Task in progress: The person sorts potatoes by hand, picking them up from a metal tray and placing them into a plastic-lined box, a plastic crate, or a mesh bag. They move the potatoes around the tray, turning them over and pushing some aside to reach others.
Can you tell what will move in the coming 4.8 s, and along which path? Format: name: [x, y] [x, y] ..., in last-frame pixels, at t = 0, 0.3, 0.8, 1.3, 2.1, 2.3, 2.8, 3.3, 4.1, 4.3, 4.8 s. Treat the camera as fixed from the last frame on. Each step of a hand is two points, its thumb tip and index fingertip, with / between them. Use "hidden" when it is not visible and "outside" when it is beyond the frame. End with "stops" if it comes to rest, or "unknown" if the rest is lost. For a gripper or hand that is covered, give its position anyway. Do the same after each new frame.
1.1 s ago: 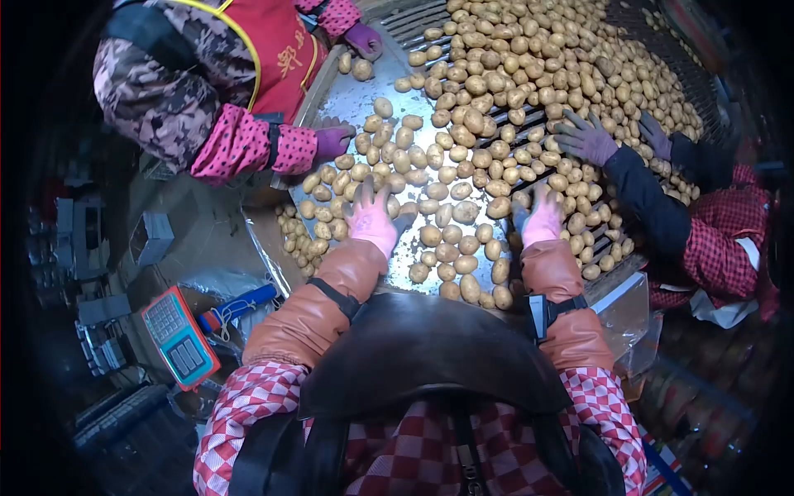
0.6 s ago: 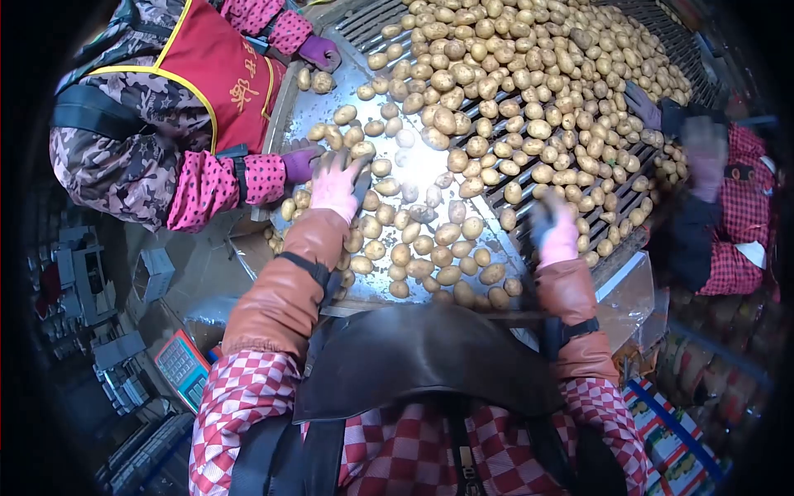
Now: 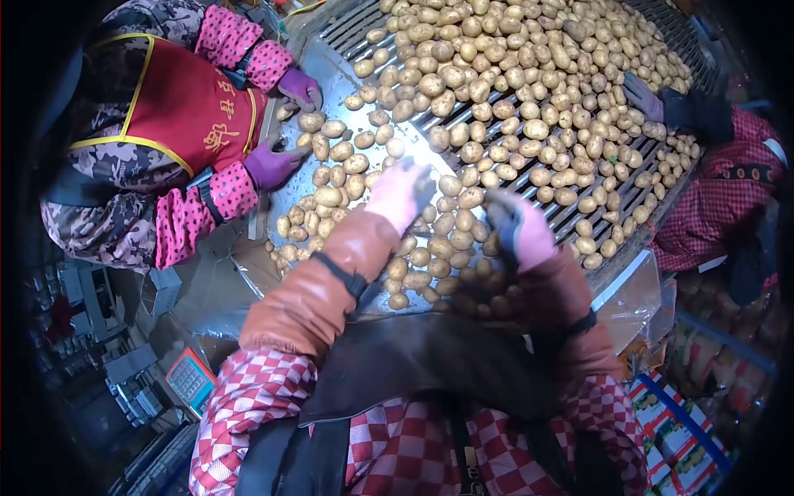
pale oval potato: hidden [434, 107] [418, 129] [492, 194] [606, 334] hidden hidden hidden hidden hidden hidden
round brownish potato: hidden hidden hidden hidden hidden hidden hidden hidden [509, 299] [585, 311] hidden
left hand: [434, 188]/[433, 170] [386, 245]/[380, 216] [405, 216]/[406, 202] [426, 194]/[410, 182] [337, 224]/[327, 199] [380, 265]/[371, 233] [378, 294]/[374, 264] [406, 234]/[399, 209] [379, 272]/[381, 250] [366, 284]/[366, 264] [432, 304]/[448, 294]
right hand: [495, 208]/[491, 192] [442, 108]/[448, 89] [427, 137]/[428, 116] [519, 186]/[492, 169] [608, 323]/[609, 315] [595, 316]/[600, 308] [422, 233]/[419, 217] [516, 342]/[512, 337] [522, 281]/[506, 281] [604, 299]/[590, 294] [487, 273]/[488, 256]

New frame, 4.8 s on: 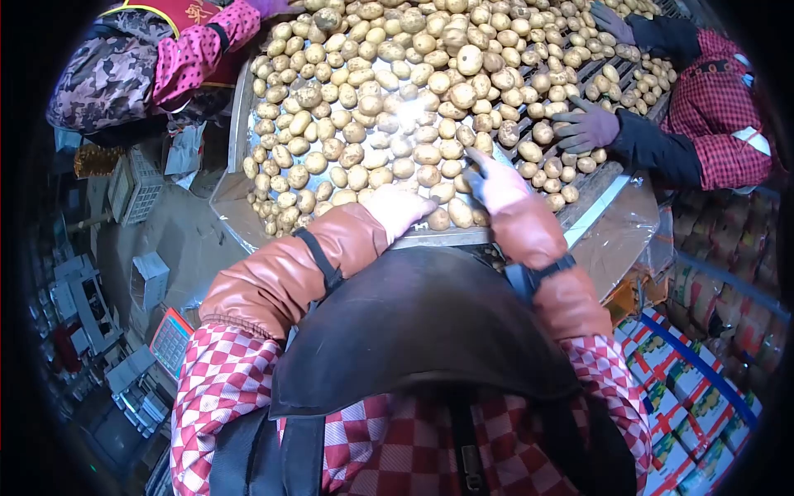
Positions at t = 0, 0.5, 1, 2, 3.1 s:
oblong blemished potato: [484, 144] [484, 144] [485, 139] [537, 176] [628, 262]
left hand: [422, 212]/[439, 202] [420, 206]/[428, 201] [358, 164]/[361, 161] [446, 176]/[461, 157] [390, 181]/[388, 151]
right hand: [477, 173]/[476, 159] [532, 293]/[531, 289] [480, 146]/[496, 129] [555, 174]/[540, 151] [642, 270]/[637, 253]

